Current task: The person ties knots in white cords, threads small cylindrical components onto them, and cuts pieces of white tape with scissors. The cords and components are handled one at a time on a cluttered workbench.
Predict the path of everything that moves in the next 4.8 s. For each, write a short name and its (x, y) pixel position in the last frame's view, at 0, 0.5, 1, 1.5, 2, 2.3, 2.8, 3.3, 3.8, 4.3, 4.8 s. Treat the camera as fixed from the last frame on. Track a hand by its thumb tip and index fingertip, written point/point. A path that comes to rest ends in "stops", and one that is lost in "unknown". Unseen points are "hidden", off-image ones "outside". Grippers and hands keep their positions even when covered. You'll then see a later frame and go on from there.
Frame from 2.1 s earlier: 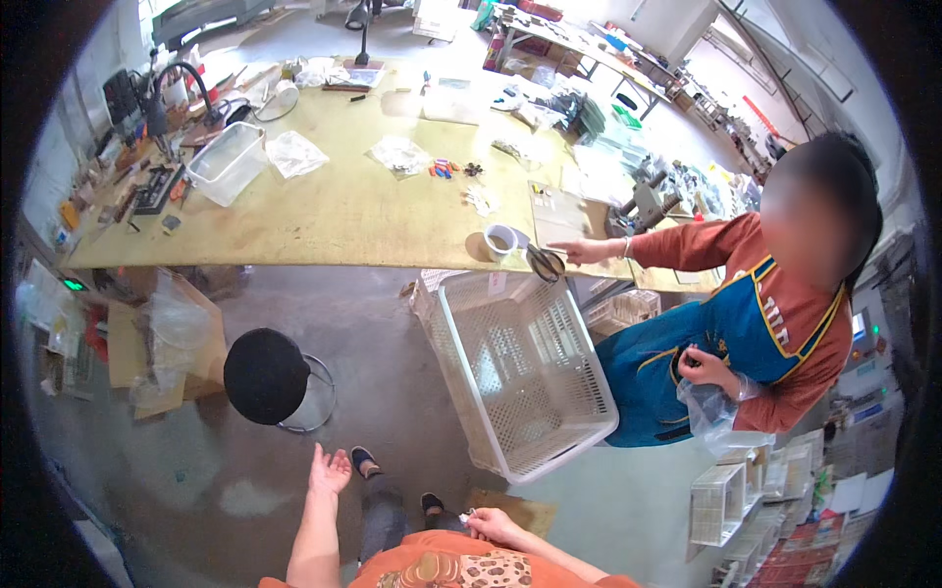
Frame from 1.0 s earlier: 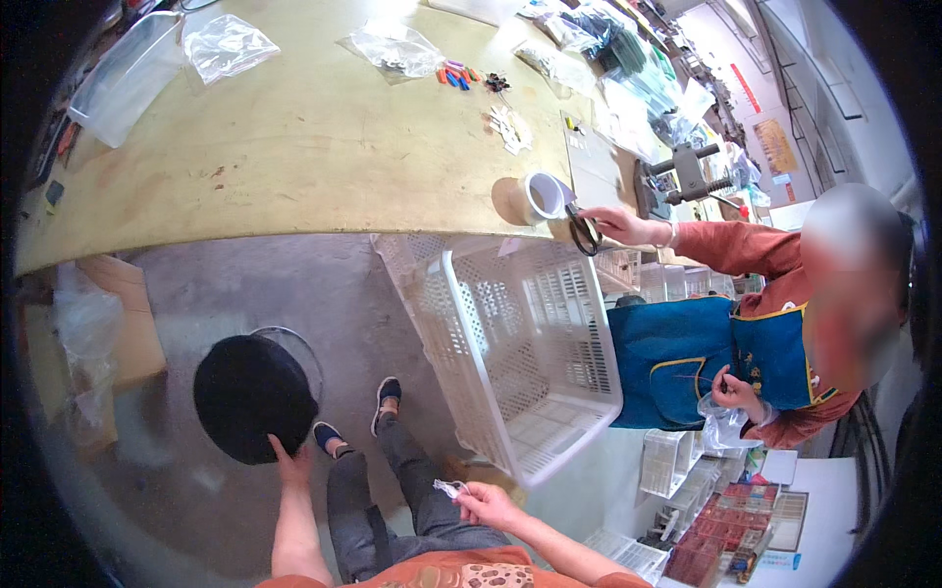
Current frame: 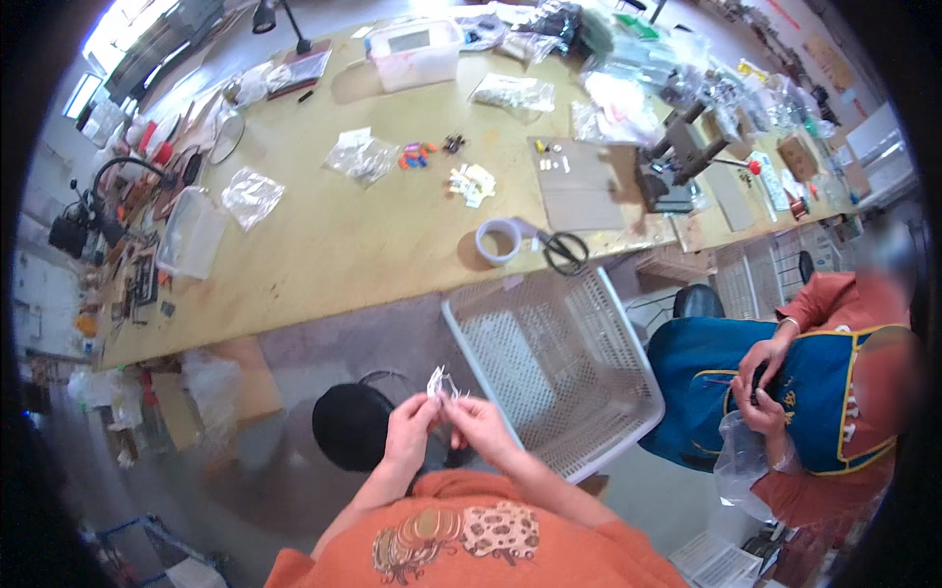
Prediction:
bundle of white cords: (440, 388) (429, 324) (303, 239) (285, 230) stops
single white cord: hidden hidden (419, 262) (400, 212) (407, 214) (393, 207) (387, 206) (391, 207) (372, 210) (379, 218) (381, 229)
left hand: (435, 399)/(443, 399) (426, 334)/(433, 333) (300, 243)/(302, 240) (398, 202)/(424, 220) (397, 195)/(407, 233) (384, 190)/(398, 221) (376, 204)/(377, 223) (377, 206)/(372, 220) (374, 202)/(370, 216) (362, 185)/(375, 218) (359, 227)/(360, 235)
right hand: (447, 403)/(440, 417) (431, 341)/(420, 355) (444, 245)/(430, 251) (398, 210)/(389, 223) (429, 203)/(425, 210) (417, 196)/(416, 205) (418, 192)/(409, 195) (432, 203)/(421, 199) (396, 229)/(403, 205) (394, 216)/(392, 221) (405, 208)/(400, 215)

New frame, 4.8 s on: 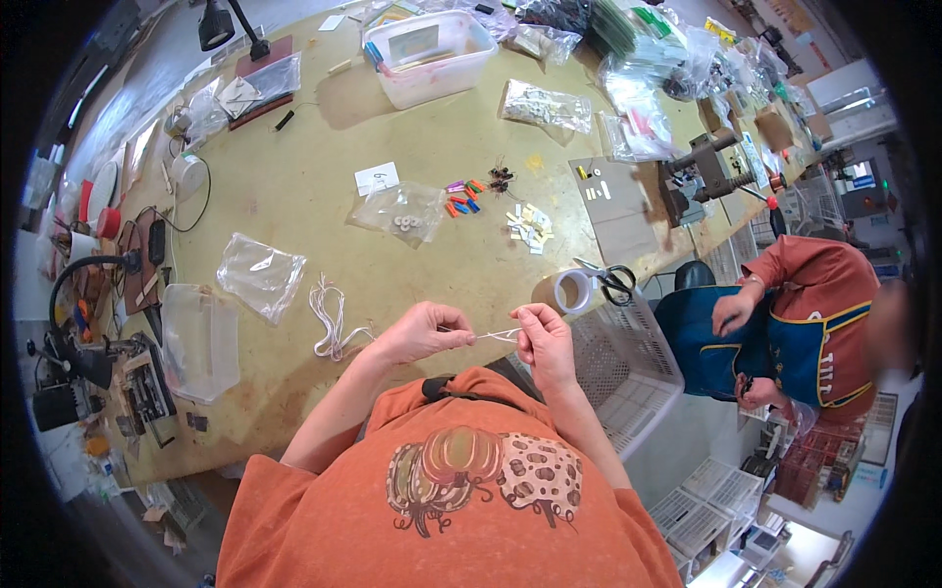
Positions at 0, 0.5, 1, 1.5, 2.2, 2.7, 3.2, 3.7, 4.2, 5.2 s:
single white cord: (500, 335) (499, 335) (474, 316) (489, 335) (489, 329) (487, 331) (493, 333) (494, 327) (502, 326) (619, 244)
left hand: (472, 335)/(472, 340) (495, 340)/(499, 330) (446, 296)/(445, 297) (487, 322)/(488, 333) (484, 332)/(489, 316) (477, 341)/(480, 320) (471, 328)/(474, 310) (477, 333)/(475, 329) (478, 332)/(476, 327) (438, 323)/(439, 317)
right hand: (524, 310)/(517, 315) (514, 315)/(506, 321) (508, 332)/(503, 331) (496, 339)/(499, 339) (497, 333)/(489, 331) (498, 333)/(491, 340) (491, 339)/(481, 344) (488, 338)/(478, 341) (490, 340)/(480, 340) (594, 262)/(586, 260)

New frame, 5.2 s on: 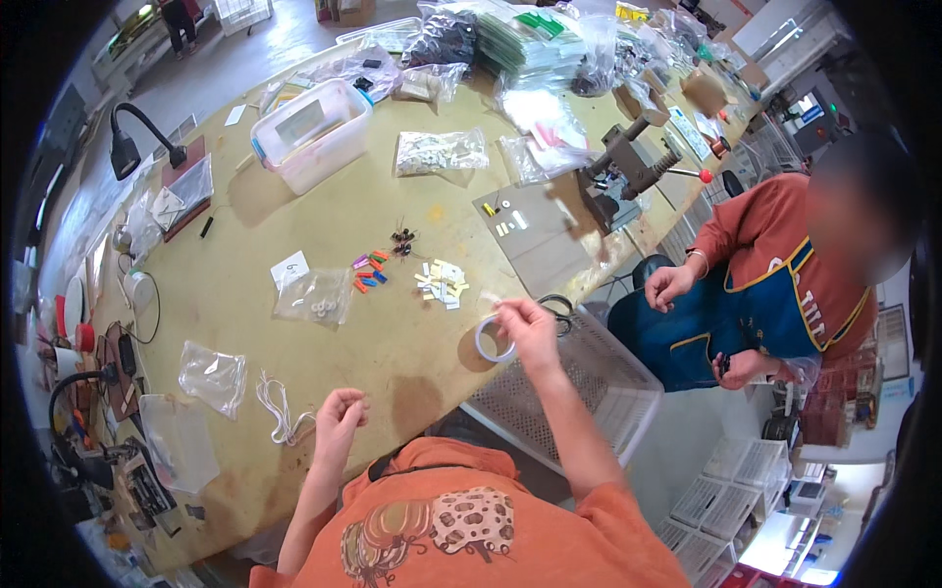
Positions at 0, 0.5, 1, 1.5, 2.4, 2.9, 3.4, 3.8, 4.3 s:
single white cord: (493, 300) (516, 249) (532, 213) stops
thin translucent string: hidden hidden hidden (363, 420) (370, 358) (415, 366) (399, 380) (387, 391) (396, 377)
left hand: (360, 401)/(360, 394) (354, 454)/(355, 453) (298, 433)/(294, 431) (351, 421)/(346, 420) (319, 445)/(314, 439) (327, 436)/(324, 432) (289, 432)/(282, 432) (281, 414)/(276, 415) (277, 412)/(272, 409)
right hand: (500, 311)/(492, 310) (551, 317)/(553, 312) (537, 327)/(531, 324) (381, 421)/(381, 423) (418, 332)/(407, 331) (433, 356)/(423, 355) (403, 387)/(396, 389) (398, 393)/(388, 397) (421, 356)/(410, 354)

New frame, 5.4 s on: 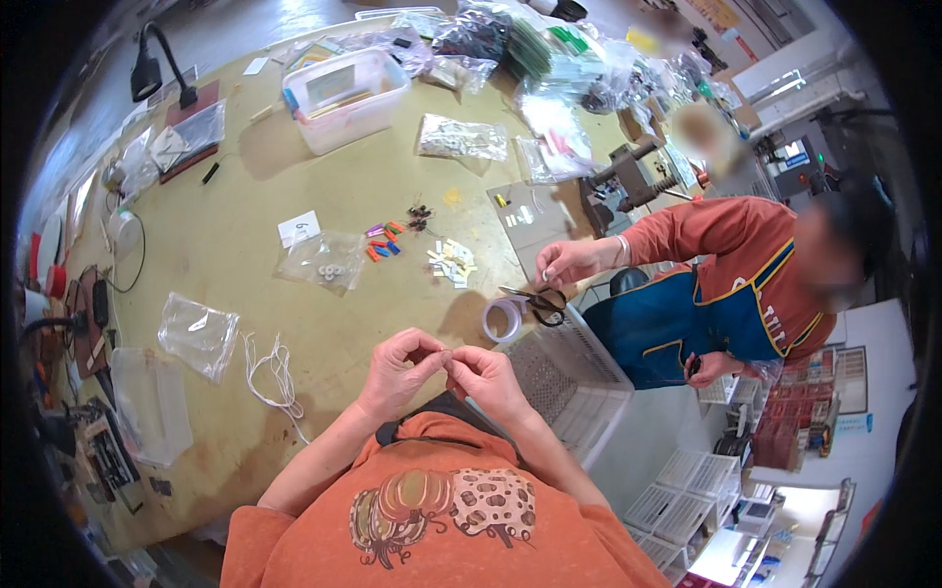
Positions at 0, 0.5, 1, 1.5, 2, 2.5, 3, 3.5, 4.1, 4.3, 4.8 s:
thin translucent string: (446, 354) (547, 348) (559, 333) (536, 334) (521, 343) (507, 354) (495, 352) (492, 356) (484, 357) (482, 352) (457, 367)
small white round disc: (546, 276) (564, 302) (575, 305) (564, 324) (542, 337) (521, 352) (502, 343) (518, 353) (499, 356) (493, 356) (479, 358)
left hand: (445, 356)/(444, 350) (540, 313)/(533, 305) (546, 312)/(542, 305) (528, 336)/(530, 327) (513, 346)/(514, 338) (500, 353)/(508, 345) (477, 351)/(483, 337) (492, 367)/(496, 352) (480, 355)/(469, 361) (468, 346)/(465, 359) (442, 319)/(481, 331)
right hand: (447, 362)/(439, 366) (555, 354)/(552, 353) (563, 340)/(564, 340) (535, 339)/(535, 344) (524, 345)/(520, 343) (515, 354)/(512, 348) (505, 353)/(500, 350) (499, 357)/(493, 362) (487, 365)/(490, 361) (484, 364)/(486, 365) (463, 370)/(466, 371)

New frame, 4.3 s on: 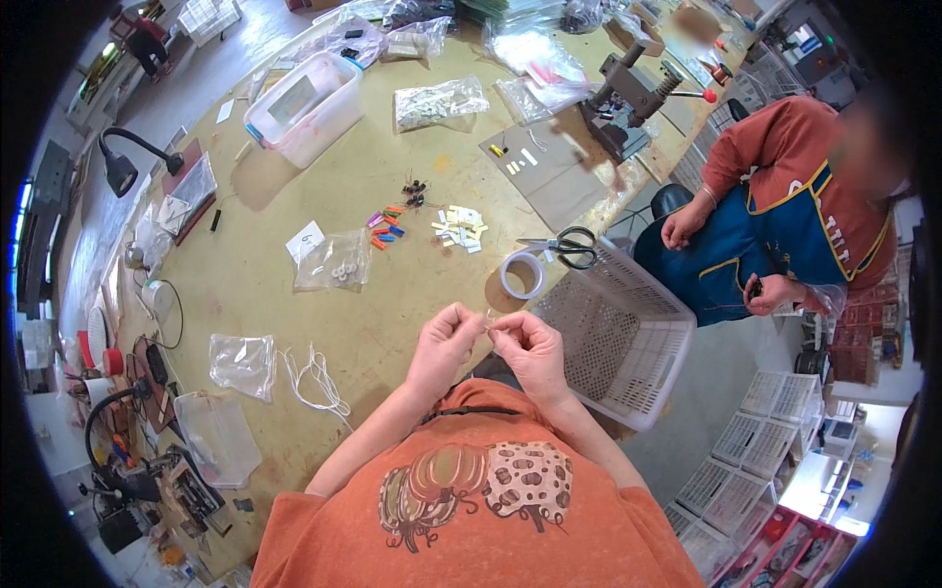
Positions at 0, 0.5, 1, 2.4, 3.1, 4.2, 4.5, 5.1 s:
thin translucent string: (489, 320) (467, 341) (473, 341) (477, 333) (474, 336) (465, 343) (451, 329) (515, 339)
small white round disc: (473, 332) (463, 336) (471, 337) (470, 331) (472, 330) (469, 341) (474, 341) (529, 303)
left hand: (472, 317)/(474, 331) (436, 296)/(484, 298) (452, 301)/(491, 294) (464, 346)/(463, 325) (466, 347)/(467, 331) (457, 341)/(453, 336) (418, 315)/(417, 311) (505, 371)/(505, 366)
right hand: (492, 332)/(494, 333) (474, 342)/(477, 343) (477, 343)/(476, 341) (485, 343)/(489, 338) (482, 338)/(477, 340) (479, 337)/(476, 344) (482, 339)/(480, 347) (534, 308)/(528, 313)

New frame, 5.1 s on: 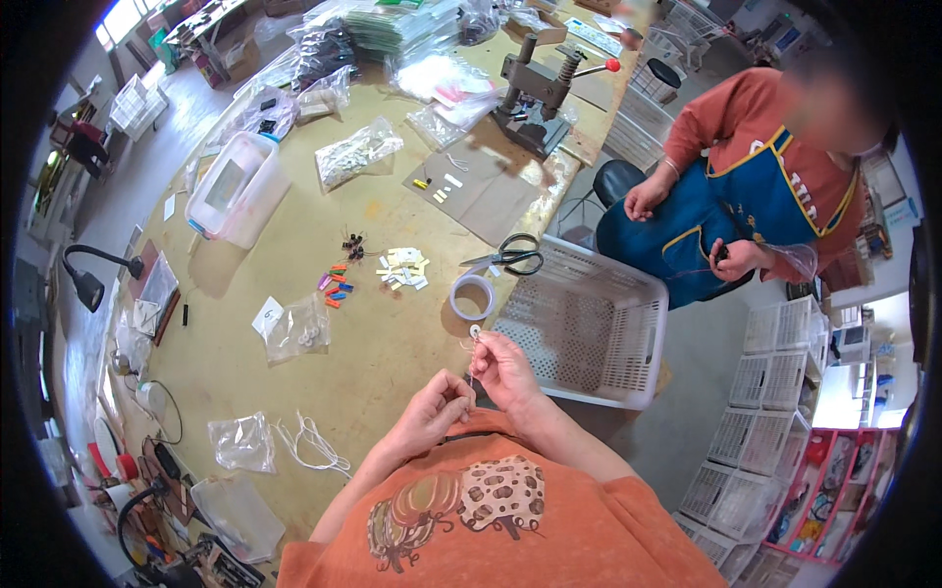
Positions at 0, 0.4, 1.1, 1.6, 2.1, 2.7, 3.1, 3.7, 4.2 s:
thin translucent string: (471, 367) (445, 354) (423, 335) (431, 421) (399, 386) (408, 367) (397, 378) (409, 395) (407, 410)
small white round disc: (475, 331) (474, 330) (453, 266) (391, 222) (359, 197) stops
left hand: (468, 400)/(466, 396) (410, 372)/(405, 364) (402, 385)/(411, 395) (429, 433)/(428, 436) (375, 399)/(390, 405) (403, 372)/(415, 377) (388, 370)/(398, 376) (401, 391)/(413, 400) (410, 408)/(419, 411)
right hand: (484, 333)/(479, 339) (481, 330)/(478, 333) (461, 263)/(460, 269) (387, 217)/(388, 218) (415, 371)/(414, 376) (406, 351)/(400, 359) (408, 382)/(401, 381) (421, 377)/(416, 383) (415, 415)/(398, 400)

